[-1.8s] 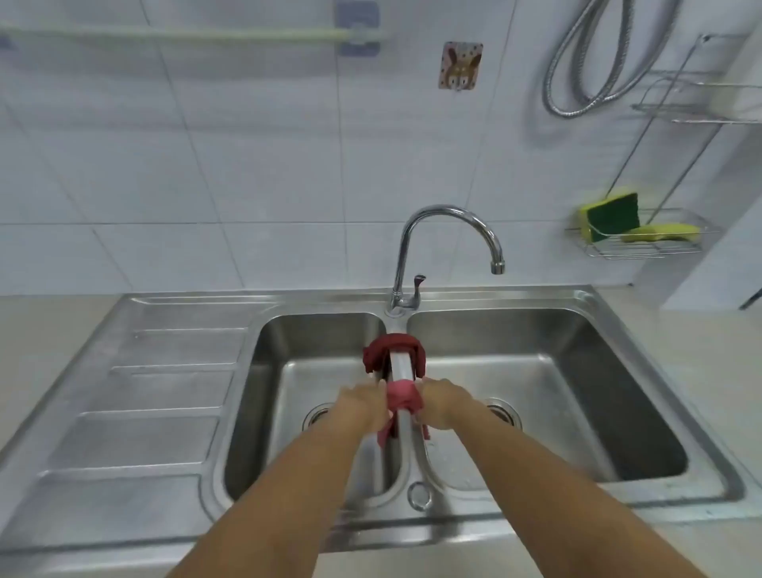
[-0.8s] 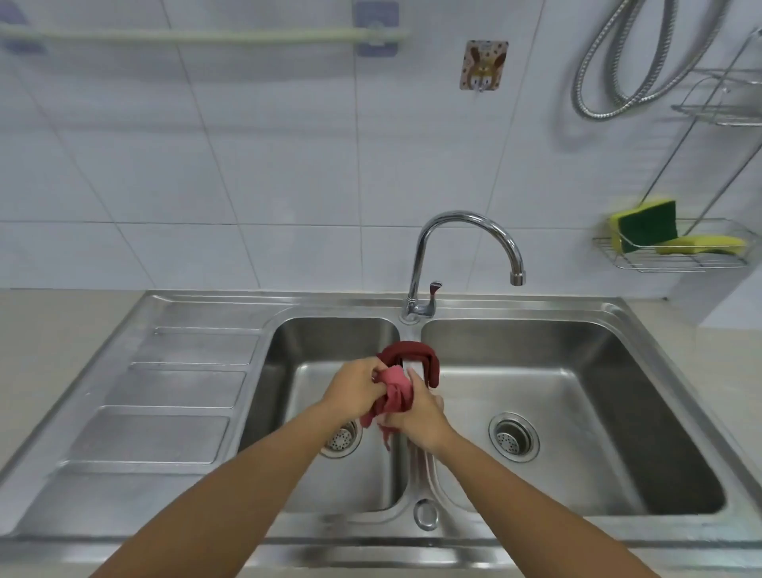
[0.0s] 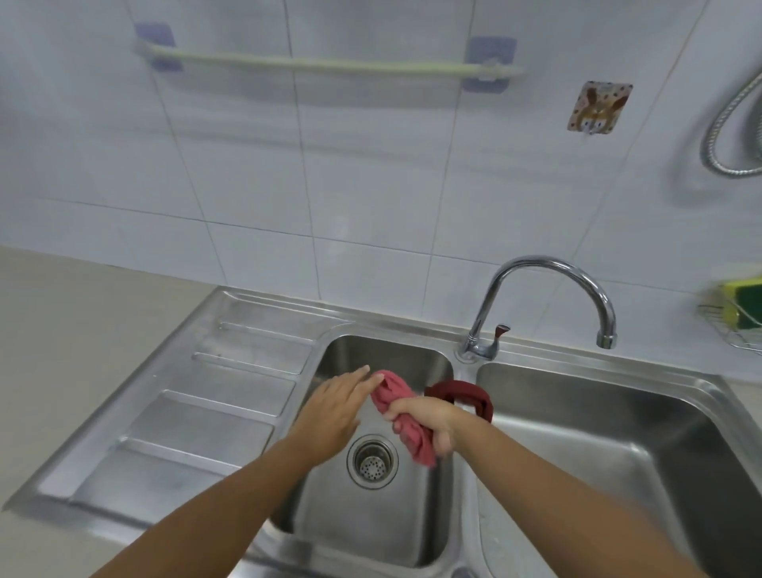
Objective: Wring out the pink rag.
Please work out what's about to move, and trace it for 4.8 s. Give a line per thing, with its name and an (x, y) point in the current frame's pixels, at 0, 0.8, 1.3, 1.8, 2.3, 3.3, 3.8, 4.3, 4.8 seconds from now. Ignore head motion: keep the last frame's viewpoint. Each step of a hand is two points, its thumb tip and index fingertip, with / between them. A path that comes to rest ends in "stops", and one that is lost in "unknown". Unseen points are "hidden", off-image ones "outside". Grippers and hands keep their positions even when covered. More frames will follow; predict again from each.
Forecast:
pink rag: (402, 411) (381, 411) (371, 413) (375, 414) (383, 417) (381, 417) (383, 418) (399, 441) (370, 441)
left hand: (359, 431)/(376, 379) (379, 411)/(362, 422) (354, 416)/(356, 396) (365, 410)/(373, 392) (377, 435)/(366, 443) (373, 416)/(356, 428) (368, 414)/(356, 415) (395, 465)/(393, 447) (370, 445)/(358, 432)
right hand: (387, 425)/(394, 423) (392, 406)/(394, 407) (381, 435)/(385, 425) (364, 441)/(382, 435) (394, 411)/(401, 414) (387, 407)/(402, 408) (402, 417)/(406, 411) (417, 457)/(422, 437) (403, 439)/(388, 410)

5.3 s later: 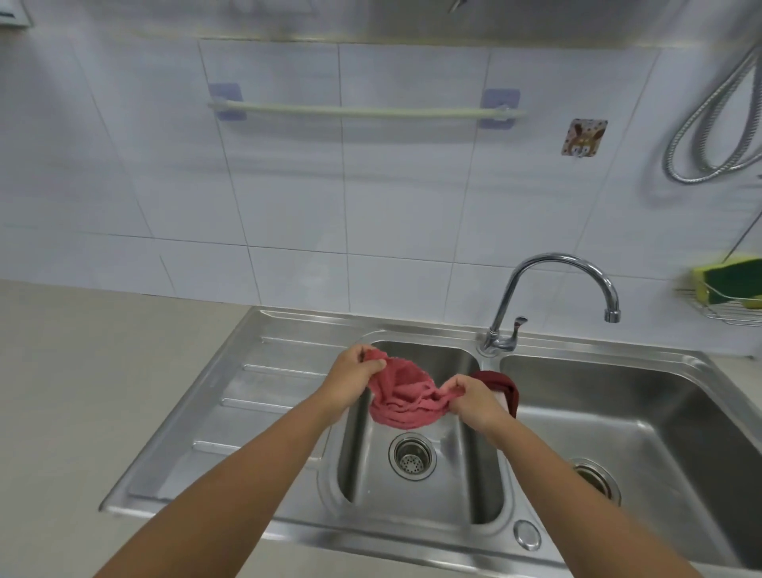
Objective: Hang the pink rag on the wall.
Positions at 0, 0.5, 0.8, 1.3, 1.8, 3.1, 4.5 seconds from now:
pink rag: (406, 394) (406, 373) (407, 366) (406, 362) (421, 357) (290, 351) (160, 171)
left hand: (382, 362)/(385, 359) (421, 315)/(424, 314) (414, 301)/(416, 298) (392, 284)/(409, 278) (367, 290)/(375, 295) (186, 303)/(213, 297) (75, 252)/(92, 261)
right hand: (452, 405)/(441, 398) (432, 380)/(433, 371) (423, 363)/(444, 354) (445, 356)/(453, 361) (446, 309)/(449, 322) (341, 292)/(337, 297) (272, 213)/(262, 216)

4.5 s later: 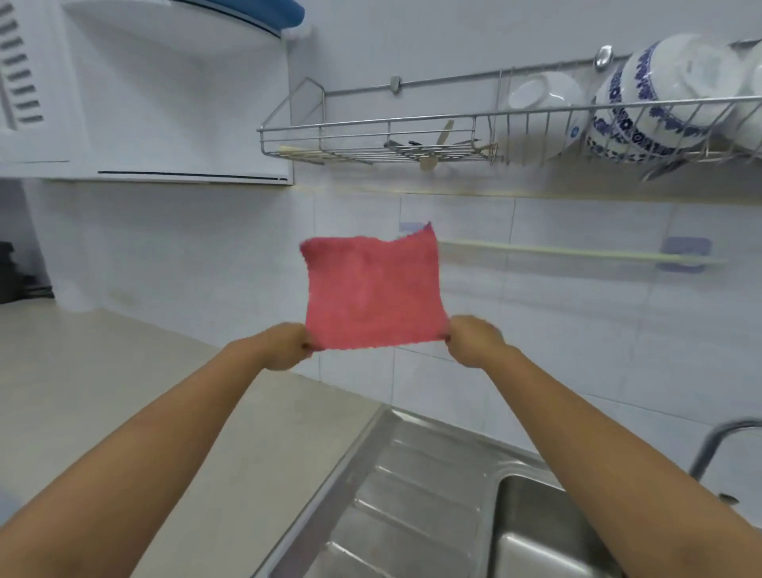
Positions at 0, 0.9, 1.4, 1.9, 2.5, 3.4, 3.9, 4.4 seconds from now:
pink rag: (374, 292) (413, 376) (457, 365) (499, 283) (493, 289) (501, 284) (494, 279) (496, 277)
left hand: (304, 347)/(309, 355) (346, 339)/(354, 340) (396, 295)/(393, 297) (448, 237)/(446, 226) (465, 239)/(454, 243) (460, 238)/(447, 245) (455, 242)/(447, 240) (451, 249)/(444, 239)
right hand: (453, 334)/(440, 335) (489, 341)/(479, 339) (532, 302)/(536, 297) (567, 226)/(569, 230) (542, 246)/(550, 257) (572, 247)/(576, 255) (559, 249)/(562, 254) (557, 252)/(556, 255)

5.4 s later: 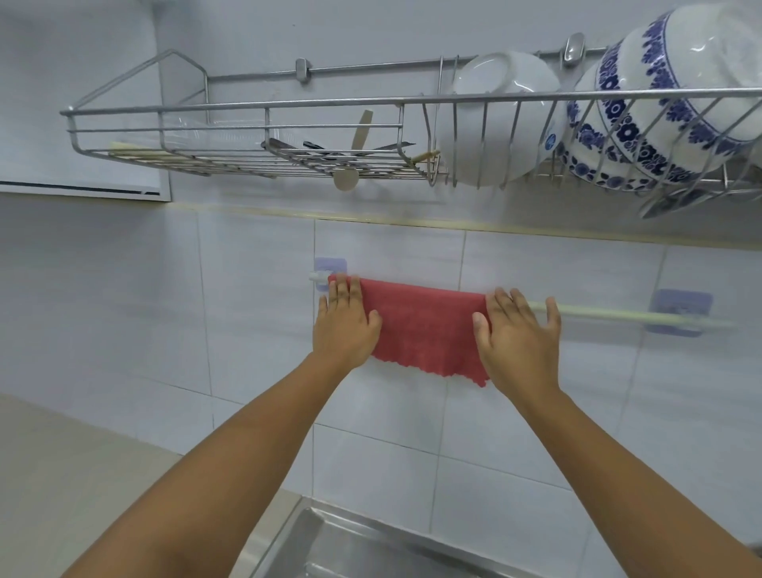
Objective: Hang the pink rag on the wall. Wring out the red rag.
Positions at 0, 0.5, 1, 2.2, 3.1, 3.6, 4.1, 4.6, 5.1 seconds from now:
pink rag: (416, 328) (411, 328) (410, 326) (405, 326) (382, 312) stops
left hand: (371, 307)/(348, 273) (368, 310)/(345, 273) (360, 312)/(345, 272) (352, 318)/(345, 272) outside/(519, 560) outside outside outside outside
right hand: (483, 314)/(494, 293) (479, 315)/(491, 293) (475, 315)/(490, 289) (460, 324)/(476, 292) outside outside outside outside outside

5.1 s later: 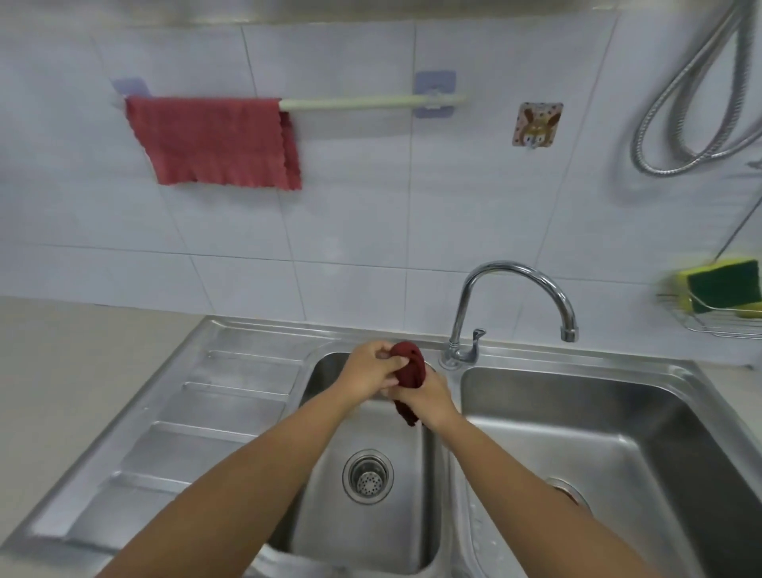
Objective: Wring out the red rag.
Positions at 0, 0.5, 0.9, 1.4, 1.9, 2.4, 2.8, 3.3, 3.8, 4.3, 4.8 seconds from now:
dark red rag: (408, 372) (369, 396) (377, 413) (364, 424) (364, 427) (366, 405) (361, 418) (374, 429) (369, 423) (367, 426) (349, 397)
left hand: (403, 360)/(402, 354) (358, 367)/(348, 385) (345, 433)/(353, 380) (360, 417)/(355, 409) (353, 443)/(345, 446) (342, 407)/(350, 373) (350, 412)/(348, 403) (364, 454)/(355, 452) (360, 434)/(348, 440) (354, 433)/(346, 428) (352, 422)/(346, 399)
right hand: (384, 392)/(391, 375) (371, 426)/(372, 418) (360, 429)/(363, 433) (367, 455)/(374, 450) (379, 421)/(381, 427) (352, 428)/(367, 427) (345, 447)/(363, 440) (382, 422)/(391, 427) (380, 417)/(390, 418) (370, 442)/(379, 422) (362, 383)/(360, 382)

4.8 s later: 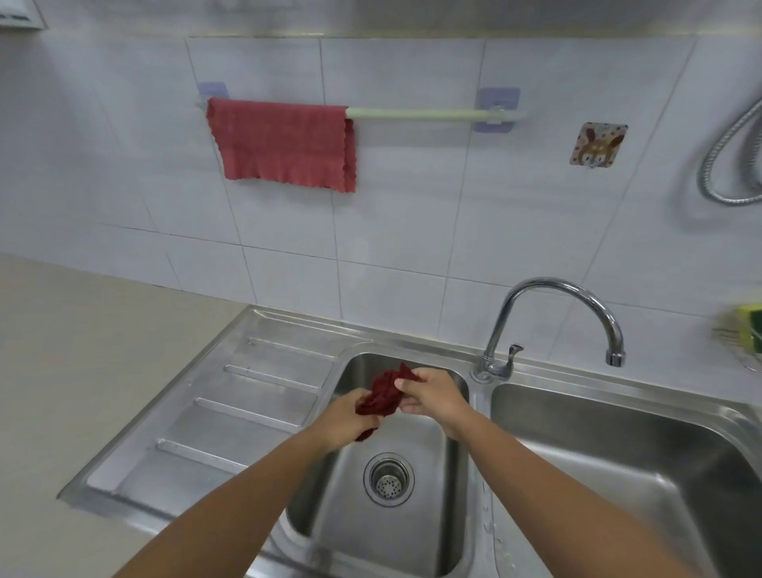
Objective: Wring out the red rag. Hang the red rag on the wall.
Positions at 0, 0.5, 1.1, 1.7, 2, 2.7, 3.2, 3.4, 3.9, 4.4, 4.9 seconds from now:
dark red rag: (385, 396) (386, 407) (372, 409) (339, 417) (332, 411) (288, 384) (232, 412) (237, 412) (197, 251) (225, 349) (218, 335)
left hand: (385, 420)/(380, 398) (357, 381)/(359, 384) (376, 348)/(357, 362) (345, 334)/(319, 345) (297, 366)/(292, 339) (201, 327)/(198, 317) (175, 375)/(169, 376) (167, 366)/(166, 367) (100, 208)/(118, 171) (140, 281)/(153, 281) (132, 303)/(151, 307)
right hand: (399, 384)/(396, 383) (413, 382)/(398, 377) (399, 411)/(392, 384) (337, 389)/(351, 386) (352, 384)/(351, 374) (312, 364)/(306, 353) (299, 349)/(298, 355) (285, 359)/(284, 358) (289, 204)/(268, 177) (310, 278)/(292, 291) (321, 301)/(302, 317)

